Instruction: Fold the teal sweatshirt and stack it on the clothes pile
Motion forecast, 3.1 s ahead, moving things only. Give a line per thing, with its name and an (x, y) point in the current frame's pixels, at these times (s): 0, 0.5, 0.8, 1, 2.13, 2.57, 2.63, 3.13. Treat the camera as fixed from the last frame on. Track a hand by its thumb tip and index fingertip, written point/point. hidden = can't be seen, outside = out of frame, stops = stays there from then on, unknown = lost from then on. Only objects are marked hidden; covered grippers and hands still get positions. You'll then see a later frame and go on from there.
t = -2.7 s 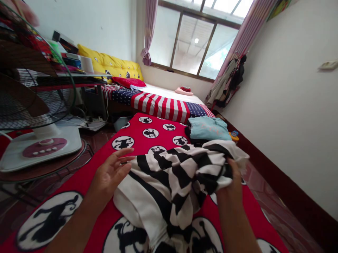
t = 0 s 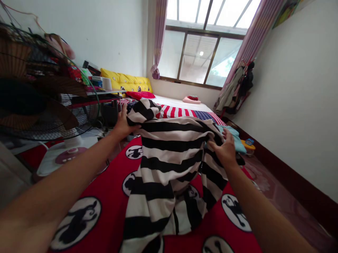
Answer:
black and white striped sweater: (169, 165) (172, 167) (172, 162) (172, 160) (172, 181) (171, 188) (172, 187) (169, 182)
left hand: (141, 127)/(128, 110) (147, 192)/(146, 173) (143, 177)/(145, 171) unknown
right hand: (212, 142)/(221, 131) (185, 195)/(184, 187) (174, 215)/(177, 215) (208, 199)/(212, 206) (254, 218)/(255, 218) unknown

